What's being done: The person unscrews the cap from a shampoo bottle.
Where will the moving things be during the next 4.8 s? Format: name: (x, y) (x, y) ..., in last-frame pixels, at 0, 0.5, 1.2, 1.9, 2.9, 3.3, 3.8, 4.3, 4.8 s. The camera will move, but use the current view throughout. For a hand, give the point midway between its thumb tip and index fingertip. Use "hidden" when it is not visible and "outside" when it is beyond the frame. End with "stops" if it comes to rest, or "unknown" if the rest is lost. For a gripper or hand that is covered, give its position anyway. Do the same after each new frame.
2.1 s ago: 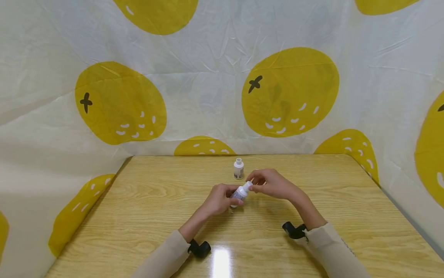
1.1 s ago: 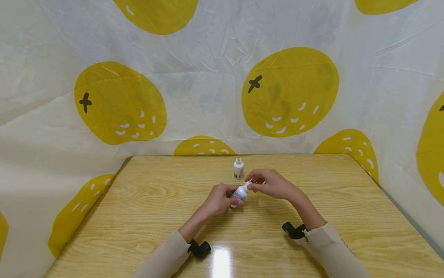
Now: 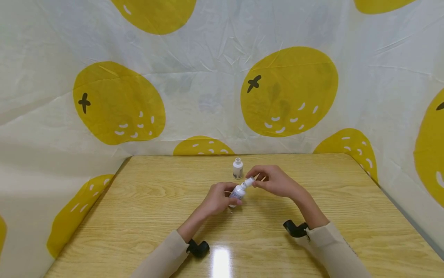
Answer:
small white shampoo bottle: (237, 195) (233, 191) (219, 177) (209, 174) (198, 171) stops
white bottle cap: (249, 181) (251, 180) (252, 181) (251, 183) (250, 185) (250, 184) (251, 183) (251, 181) (234, 180)
left hand: (247, 196) (241, 191) (227, 176) (217, 173) (204, 169) stops
right hand: (253, 183) (256, 181) (256, 182) (255, 184) (254, 186) (253, 186) (255, 183) (253, 181) (236, 180)

